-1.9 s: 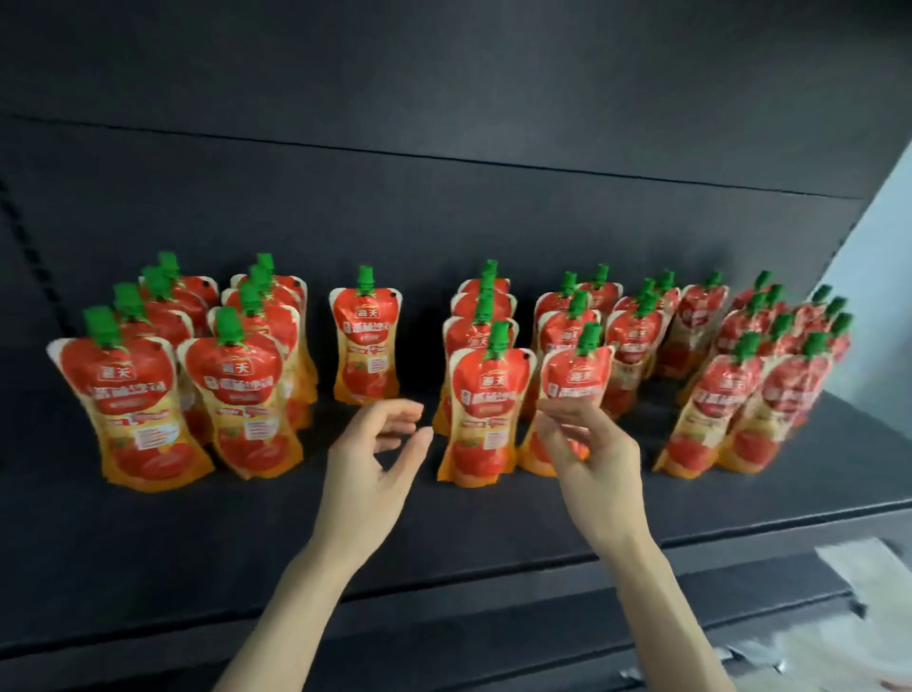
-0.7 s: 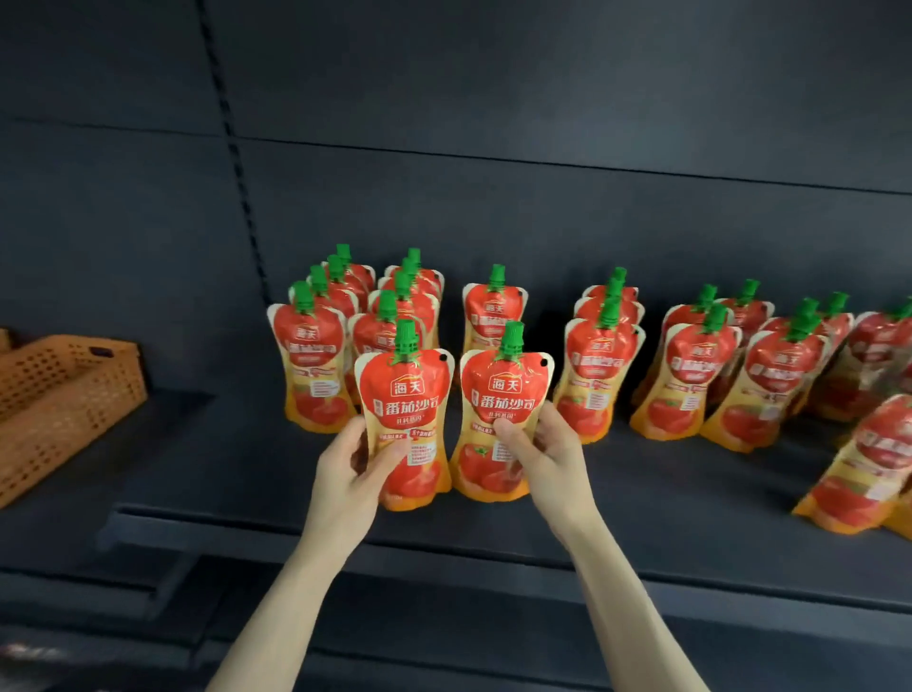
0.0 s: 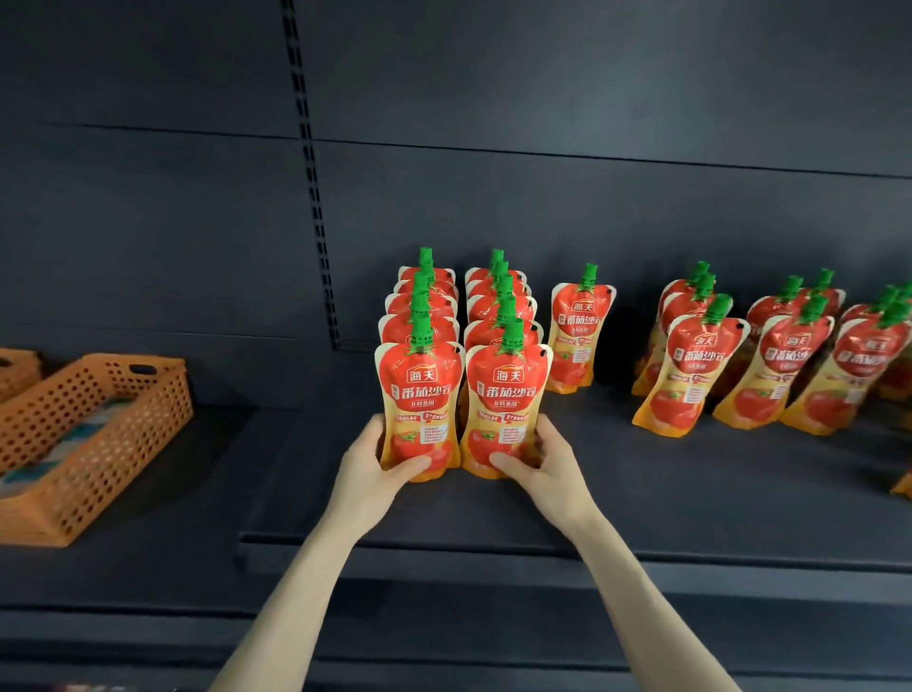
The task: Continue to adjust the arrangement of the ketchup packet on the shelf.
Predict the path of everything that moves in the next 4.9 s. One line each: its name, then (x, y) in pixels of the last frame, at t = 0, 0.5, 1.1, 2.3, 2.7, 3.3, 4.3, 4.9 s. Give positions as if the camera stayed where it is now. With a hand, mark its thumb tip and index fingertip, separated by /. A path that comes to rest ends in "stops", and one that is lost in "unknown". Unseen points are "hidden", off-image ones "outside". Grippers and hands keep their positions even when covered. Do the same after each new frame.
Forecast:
red ketchup pouch with green cap: (684, 293) (684, 293) (684, 293) (684, 293) (684, 293) (684, 293) (656, 307) (635, 316)
left hand: (432, 453)/(416, 418) (425, 446)/(409, 418) (426, 447)/(407, 418) (429, 449)/(405, 417) (416, 471)/(397, 446) (664, 334)/(659, 320) (597, 265)/(588, 254) (586, 264)/(575, 264)
right hand: (489, 449)/(503, 415) (499, 454)/(513, 427) (495, 456)/(513, 425) (492, 455)/(513, 424) (548, 460)/(554, 442) (746, 309)/(742, 307) (663, 258)/(655, 259) (634, 268)/(625, 273)

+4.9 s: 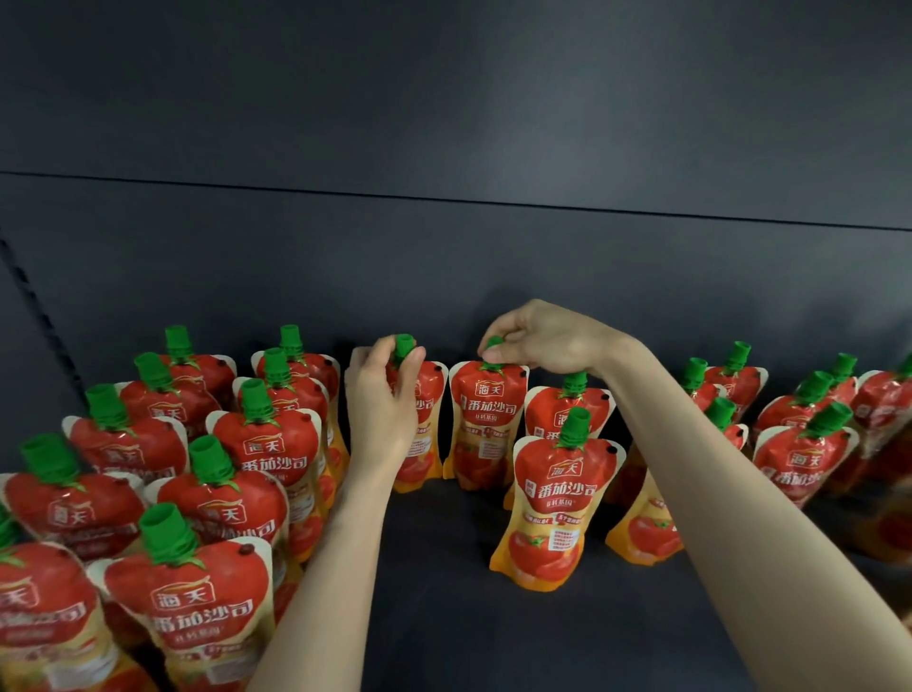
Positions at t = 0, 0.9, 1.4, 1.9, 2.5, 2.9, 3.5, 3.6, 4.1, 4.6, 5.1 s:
red ketchup pouch with green cap: (410, 421) (411, 422) (405, 391) stops
red ketchup pouch with green cap: (484, 419) (489, 423) (492, 387) stops
red ketchup pouch with green cap: (556, 509) (556, 509) (556, 509) (481, 499) (420, 479) (407, 474) (404, 460) (401, 457) (396, 450) stops
red ketchup pouch with green cap: (563, 425) (563, 425) (563, 425) (550, 464) (508, 475) (504, 473) (499, 470) (497, 467) (489, 454) stops
left hand: (416, 346)/(410, 341) (416, 347)/(408, 340) (536, 390)/(540, 380) (497, 415)/(504, 391) (450, 510)/(387, 465) (428, 513)/(376, 477) (413, 510)/(357, 470) (410, 504)/(355, 472) (402, 496)/(351, 468) stops
right hand: (481, 351)/(474, 355) (484, 355)/(478, 355) (565, 366)/(560, 348) (546, 375)/(535, 360) (492, 481)/(512, 445) (493, 512)/(515, 484) (478, 519)/(512, 479) (476, 515)/(511, 477) (469, 500)/(508, 468) stops

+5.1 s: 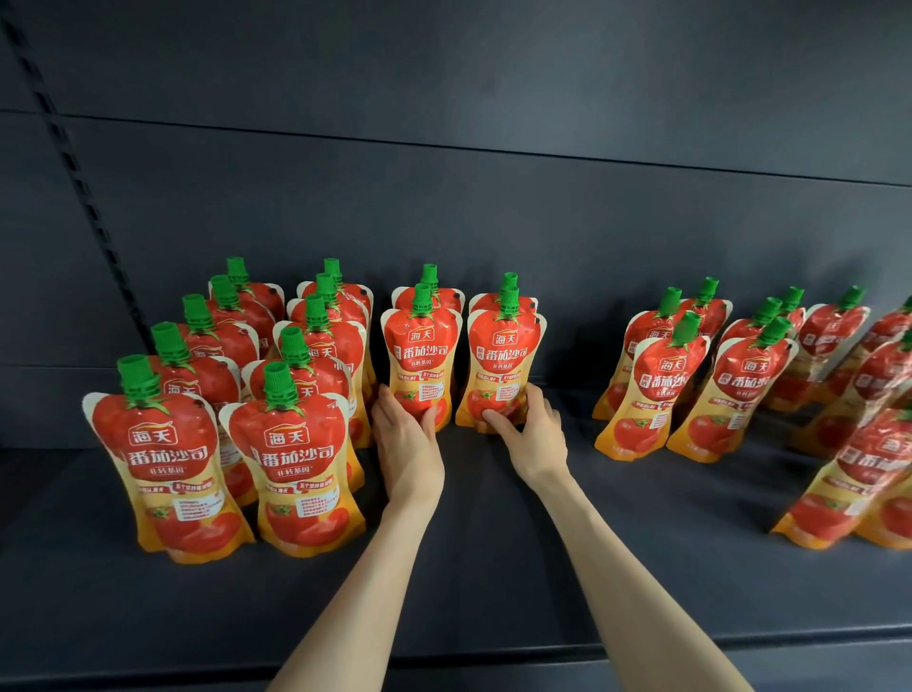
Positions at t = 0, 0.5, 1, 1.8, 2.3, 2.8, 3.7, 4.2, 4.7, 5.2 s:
red ketchup pouch with green cap: (420, 368) (427, 340) stops
red ketchup pouch with green cap: (500, 368) (507, 338) stops
red ketchup pouch with green cap: (654, 395) (654, 395) (654, 395) (592, 442) (489, 427) (440, 414) (419, 395) stops
red ketchup pouch with green cap: (735, 397) (735, 397) (735, 397) (697, 436) (595, 419) (520, 411) (509, 397) stops
left hand: (432, 404)/(380, 382) (454, 424)/(422, 392) (696, 339)/(660, 302) (638, 392)/(590, 353) (535, 454)/(501, 419) (459, 452)/(421, 415) (426, 433)/(385, 402) stops
right hand: (487, 405)/(518, 383) (542, 421)/(550, 404) (768, 330)/(792, 298) (704, 376)/(726, 334) (593, 434)/(595, 407) (500, 441)/(520, 407) (498, 429)/(524, 399) (495, 427)/(518, 401) (497, 427)/(518, 403) (501, 428)/(528, 400)

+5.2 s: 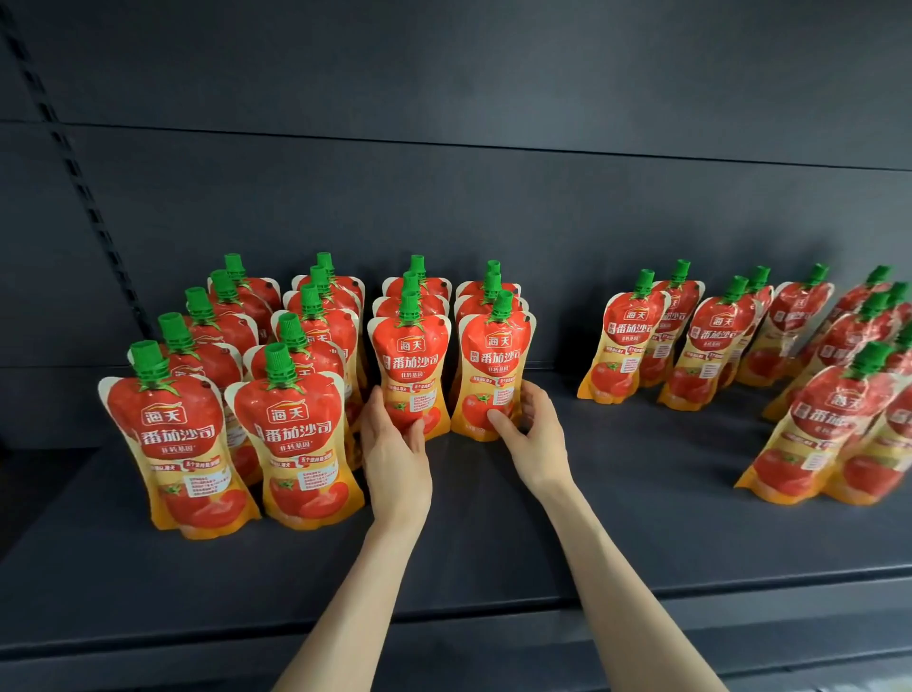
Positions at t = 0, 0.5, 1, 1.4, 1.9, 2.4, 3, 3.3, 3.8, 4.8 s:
red ketchup pouch with green cap: (410, 375) (409, 343) stops
red ketchup pouch with green cap: (492, 375) (495, 345) stops
red ketchup pouch with green cap: (818, 432) (818, 432) (818, 432) (819, 433) (852, 459) (813, 574) (493, 501) (452, 433) (428, 416) (413, 403)
red ketchup pouch with green cap: (881, 445) (881, 445) (881, 445) (872, 432) (892, 437) (803, 511) (585, 468) (540, 418) (509, 408) (499, 397)
left hand: (419, 415)/(374, 385) (567, 458)/(573, 433) (864, 482)/(812, 434) (885, 421)/(818, 382) outside/(864, 434) (881, 556)/(817, 553) (509, 487)/(494, 463) (466, 425)/(453, 404) (448, 445)/(404, 408) (423, 442)/(372, 400)
right hand: (489, 407)/(514, 381) (666, 454)/(655, 439) outside outside outside outside/(863, 493) (618, 460)/(599, 447) (551, 405)/(543, 389) (490, 438)/(512, 414) (481, 433)/(516, 401)

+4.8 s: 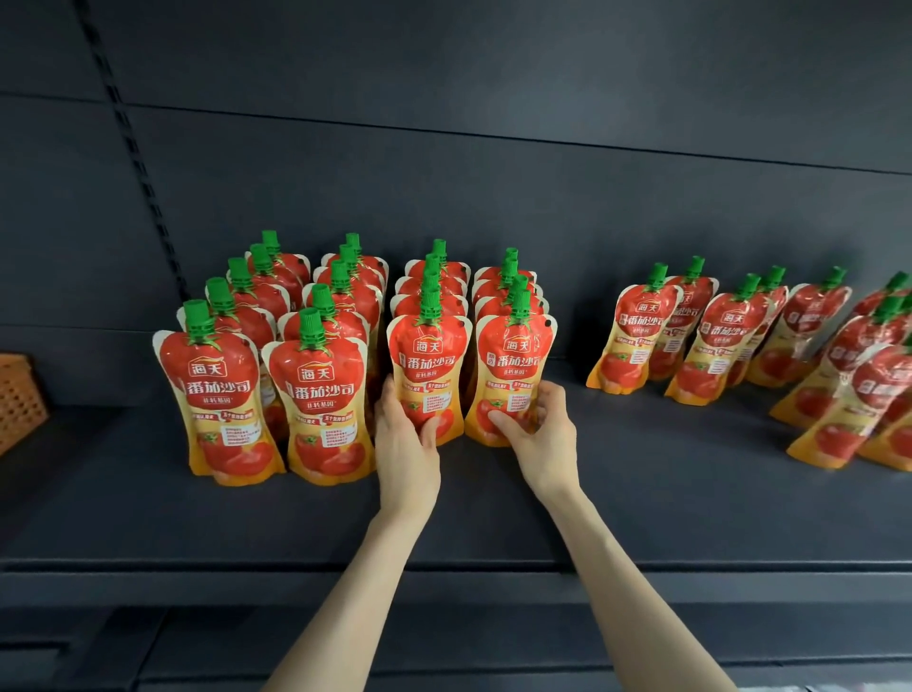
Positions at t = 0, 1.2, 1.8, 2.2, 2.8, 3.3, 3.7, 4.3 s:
red ketchup pouch with green cap: (429, 377) (430, 377) (428, 377) (428, 376) (428, 376) (427, 376) (434, 358) (434, 358)
red ketchup pouch with green cap: (510, 378) (510, 379) (510, 380) (510, 380) (511, 381) (510, 381) (519, 359) (519, 359)
left hand: (437, 414)/(391, 372) (447, 400)/(389, 364) (446, 402)/(387, 370) (446, 402)/(385, 371) (444, 404)/(388, 370) (445, 406)/(388, 373) (471, 436)/(441, 400) (678, 293)/(655, 262)
right hand: (491, 409)/(526, 381) (491, 408)/(524, 381) (492, 410)/(524, 382) (492, 411)/(524, 381) (493, 411)/(525, 384) (493, 412)/(526, 386) (543, 419)/(552, 401) (757, 292)/(766, 268)

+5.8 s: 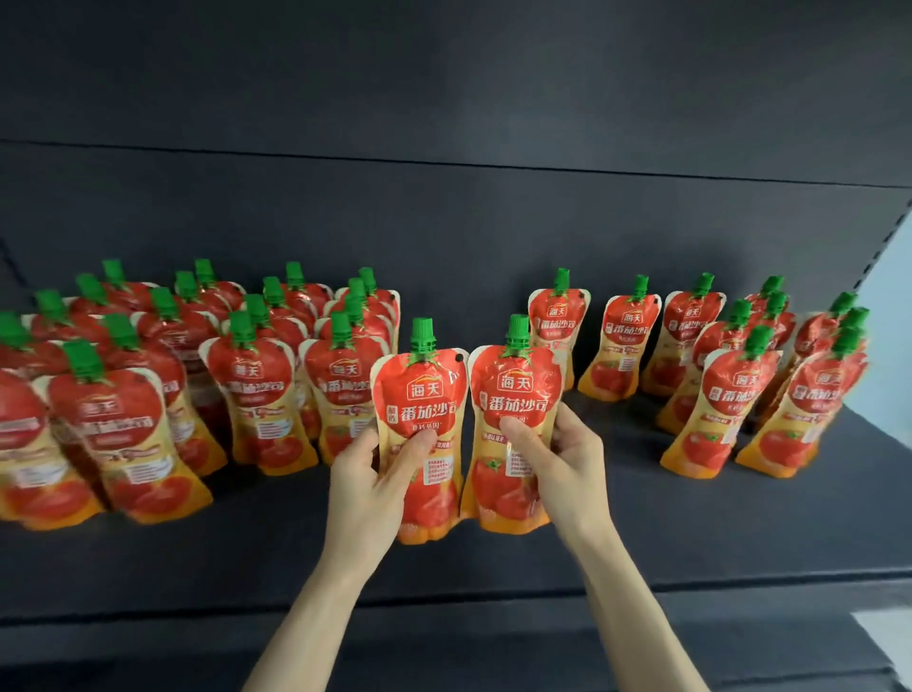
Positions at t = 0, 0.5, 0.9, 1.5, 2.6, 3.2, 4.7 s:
red ketchup pouch with green cap: (422, 442) (242, 498) (233, 456) (253, 445) (242, 444) (237, 446) (196, 452)
red ketchup pouch with green cap: (510, 435) (342, 490) (322, 451) (329, 445) (320, 445) (316, 445) (300, 441)
left hand: (431, 434)/(425, 415) (229, 487)/(223, 463) (224, 448)/(209, 420) (251, 501)/(209, 466) (250, 501)/(204, 459) (248, 500)/(205, 458) (390, 475)/(388, 466)
right hand: (507, 418)/(509, 399) (340, 470)/(349, 451) (322, 439)/(329, 419) (320, 486)/(359, 455) (323, 485)/(360, 451) (326, 482)/(362, 448) (515, 481)/(512, 469)

